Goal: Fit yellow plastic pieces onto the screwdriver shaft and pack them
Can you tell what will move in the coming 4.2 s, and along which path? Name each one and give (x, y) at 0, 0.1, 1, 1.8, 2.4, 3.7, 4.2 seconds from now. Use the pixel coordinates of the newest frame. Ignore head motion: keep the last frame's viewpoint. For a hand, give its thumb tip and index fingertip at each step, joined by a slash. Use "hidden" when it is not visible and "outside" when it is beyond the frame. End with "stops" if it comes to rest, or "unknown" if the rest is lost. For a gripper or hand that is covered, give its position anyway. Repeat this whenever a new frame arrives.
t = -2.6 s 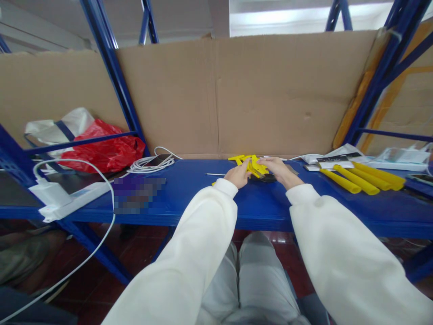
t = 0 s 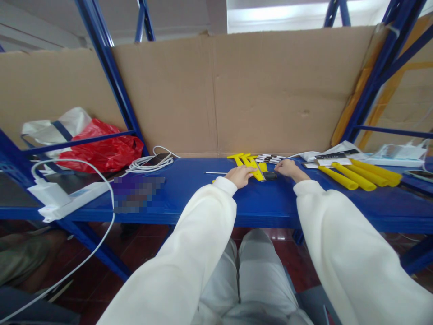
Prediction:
left hand: (250, 174)/(256, 170) (251, 174)/(256, 170) (253, 176)/(259, 173) (251, 173)/(255, 168) (249, 173)/(252, 161) stops

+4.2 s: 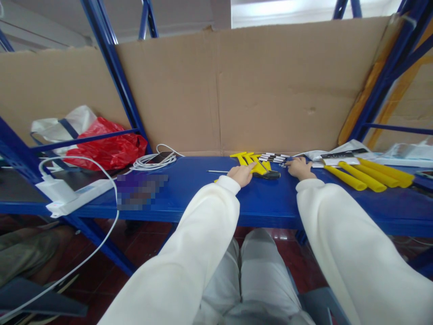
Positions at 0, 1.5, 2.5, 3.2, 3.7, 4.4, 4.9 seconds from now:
black and yellow screwdriver: (264, 175) (264, 175) (264, 175) (264, 175) (262, 171) (273, 154) (279, 153)
yellow plastic T-shaped scraper: (257, 168) (244, 178) (244, 179) (242, 179) stops
left hand: (250, 174)/(254, 163) (257, 170)/(254, 165) (255, 169)/(257, 165) (251, 165)/(249, 161) (247, 168)/(242, 163) (247, 168)/(244, 163) (248, 168)/(246, 164)
right hand: (288, 166)/(282, 165) (258, 161)/(260, 163) (256, 163)/(256, 158) (260, 156)/(264, 158) (270, 177)/(271, 171) (287, 135)/(292, 146) (292, 134)/(299, 146)

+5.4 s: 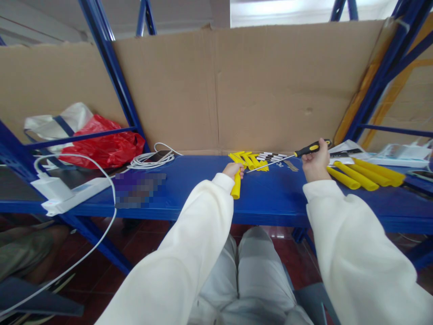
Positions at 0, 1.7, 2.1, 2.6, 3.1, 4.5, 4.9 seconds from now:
black and yellow screwdriver: (296, 154) (304, 152) (304, 154) (303, 150) hidden (289, 147) (288, 149)
left hand: (244, 168)/(243, 163) (246, 169)/(245, 164) (246, 169)/(245, 165) (246, 168)/(244, 164) (242, 165)/(241, 162) (236, 161)/(238, 161) (230, 151)/(237, 158)
right hand: (319, 141)/(320, 149) (332, 142)/(330, 147) (328, 147)/(331, 153) (327, 140)/(328, 146) unknown

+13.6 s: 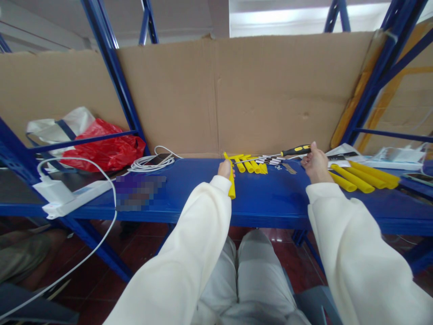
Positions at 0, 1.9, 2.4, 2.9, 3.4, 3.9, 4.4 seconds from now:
black and yellow screwdriver: (283, 153) hidden (286, 160) (272, 169) (259, 177) stops
yellow plastic T-shaped scraper: (232, 178) (232, 178) (233, 178) (233, 177) (233, 178) (236, 179) (243, 177)
left hand: (227, 157)/(234, 162) (228, 157)/(234, 162) (229, 158)/(235, 162) (229, 157)/(235, 162) (229, 157)/(234, 160) (239, 163)/(242, 154) (249, 167)/(258, 162)

